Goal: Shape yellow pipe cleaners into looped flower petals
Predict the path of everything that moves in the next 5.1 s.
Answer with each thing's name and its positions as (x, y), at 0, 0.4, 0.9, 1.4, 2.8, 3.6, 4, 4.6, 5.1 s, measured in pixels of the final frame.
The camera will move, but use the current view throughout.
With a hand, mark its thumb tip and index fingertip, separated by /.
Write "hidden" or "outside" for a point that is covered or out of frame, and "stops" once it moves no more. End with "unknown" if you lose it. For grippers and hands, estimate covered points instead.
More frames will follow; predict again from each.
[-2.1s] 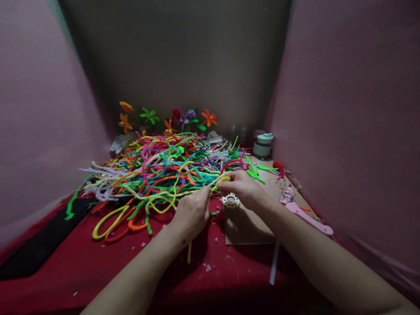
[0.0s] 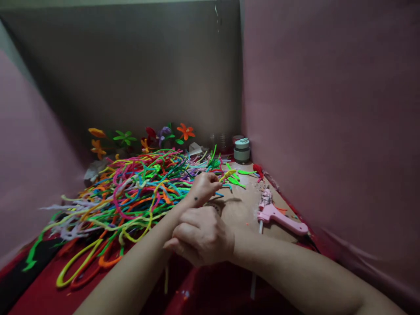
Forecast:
yellow pipe cleaner petal: (228, 175) (234, 182) stops
long yellow pipe cleaner: hidden hidden hidden (129, 235) (183, 208) (174, 203) (175, 205) (176, 210) (171, 208)
left hand: (222, 183)/(221, 187) (222, 179)/(224, 182) (143, 239)/(148, 242) (154, 243)/(160, 242) (167, 230)/(168, 240) (145, 216)/(147, 218) (123, 201)/(120, 207) (134, 205)/(123, 223) (184, 191)/(187, 182)
right hand: (168, 246)/(181, 244) (176, 226)/(187, 226) (187, 206)/(195, 218) (182, 217)/(189, 226) (195, 183)/(186, 193) (215, 165)/(208, 168) (206, 173)/(198, 172) (206, 170)/(200, 177) (185, 195)/(185, 206)

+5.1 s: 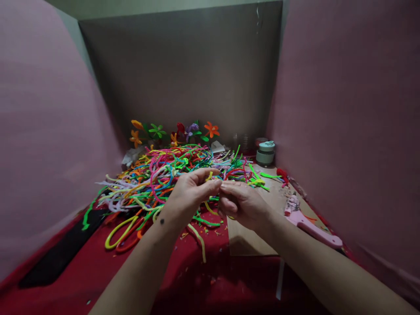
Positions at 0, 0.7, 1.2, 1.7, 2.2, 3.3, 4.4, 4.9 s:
long yellow pipe cleaner: (209, 196) (210, 180) (208, 193) (203, 192) (208, 183) (205, 173) stops
left hand: (222, 182)/(222, 175) (200, 167)/(204, 172) (201, 165)/(200, 168) (194, 165)/(195, 171) (192, 160)/(195, 167) (217, 182)/(218, 189) (217, 184)/(219, 180) (215, 181)/(215, 186)
right hand: (221, 186)/(221, 196) (216, 191)/(215, 191) (212, 198)/(214, 204) (211, 201)/(206, 204) (219, 188)/(213, 187) (219, 187)/(214, 194) (215, 187)/(216, 198) (217, 192)/(216, 193)

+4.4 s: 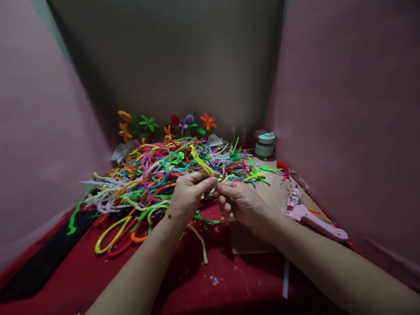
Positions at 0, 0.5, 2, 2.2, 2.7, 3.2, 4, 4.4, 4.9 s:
long yellow pipe cleaner: (206, 168) (205, 171) (209, 177) (209, 176) (210, 178) (212, 176) (214, 185) (206, 197) (214, 188)
left hand: (217, 179)/(218, 175) (215, 176)/(214, 182) (218, 179)/(214, 184) (218, 180)/(215, 183) (218, 181)/(214, 188) (218, 180)/(216, 186) (213, 191)/(215, 196) (214, 192)/(206, 200) (219, 189)/(219, 190)
right hand: (215, 183)/(216, 195) (218, 188)/(216, 190) (217, 189)/(221, 194) (217, 189)/(220, 194) (216, 191)/(222, 197) (219, 186)/(224, 193) (219, 192)/(218, 199) (221, 196)/(217, 204) (221, 189)/(221, 194)

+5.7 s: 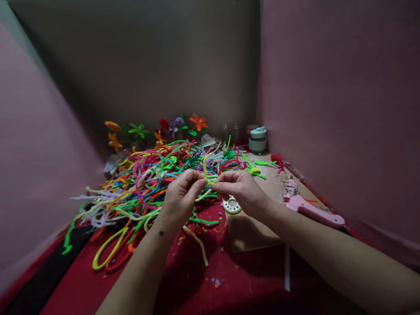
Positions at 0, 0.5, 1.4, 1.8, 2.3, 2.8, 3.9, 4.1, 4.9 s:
long yellow pipe cleaner: (207, 179) (210, 179) (213, 194) (211, 194) (210, 193) (213, 191) (219, 176) (222, 176) (222, 174)
left hand: (206, 181)/(204, 187) (210, 187)/(207, 192) (213, 188)/(209, 195) (214, 189)/(209, 195) (211, 185)/(207, 190) (213, 186)/(211, 192) (221, 189)/(216, 198) (222, 194)/(218, 200) (223, 186)/(221, 188)
right hand: (213, 186)/(218, 191) (215, 188)/(217, 194) (213, 196)/(218, 203) (213, 196)/(218, 202) (209, 197)/(212, 203) (209, 200)/(211, 205) (213, 181)/(214, 183) (214, 182)/(216, 182) (217, 177)/(217, 176)

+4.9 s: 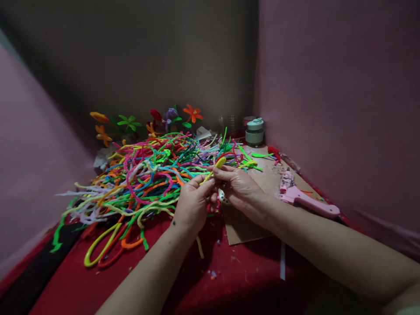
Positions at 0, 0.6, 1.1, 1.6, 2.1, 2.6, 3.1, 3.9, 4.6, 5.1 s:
long yellow pipe cleaner: (217, 166) (216, 172) (216, 172) (217, 169) (214, 169) (208, 175) (208, 176) (209, 182) (210, 177) (212, 178)
left hand: (218, 178)/(216, 181) (219, 183)/(216, 190) (215, 186)/(214, 195) (212, 184)/(213, 176) (213, 184)/(221, 183) (205, 185)/(206, 186) (204, 186)/(207, 191) (205, 188)/(205, 189) (207, 181)/(201, 172) (210, 187)/(209, 191)
right hand: (211, 169)/(211, 169) (213, 171)/(213, 170) (211, 171)/(214, 171) (214, 170)/(217, 169) (213, 177)/(216, 178) (209, 185)/(207, 186) (210, 187)/(209, 185) (210, 192)/(214, 195) (210, 188)/(207, 185) (209, 189)/(208, 183)

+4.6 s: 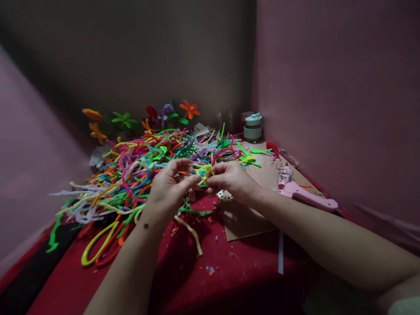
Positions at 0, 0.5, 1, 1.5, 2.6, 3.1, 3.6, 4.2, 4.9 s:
left hand: (204, 178)/(198, 168) (207, 184)/(206, 188) (205, 182)/(202, 188) (208, 179)/(206, 170) (212, 193)/(207, 197) (209, 188)/(208, 184) (213, 186)/(213, 188) (205, 176)/(204, 180) (208, 178)/(204, 178)
right hand: (207, 184)/(204, 181) (206, 185)/(204, 180) (205, 179)/(203, 182) (208, 174)/(206, 171) (212, 170)/(215, 174) (208, 168)/(214, 174) (206, 169)/(213, 178) (207, 168)/(211, 175) (206, 169)/(214, 168)

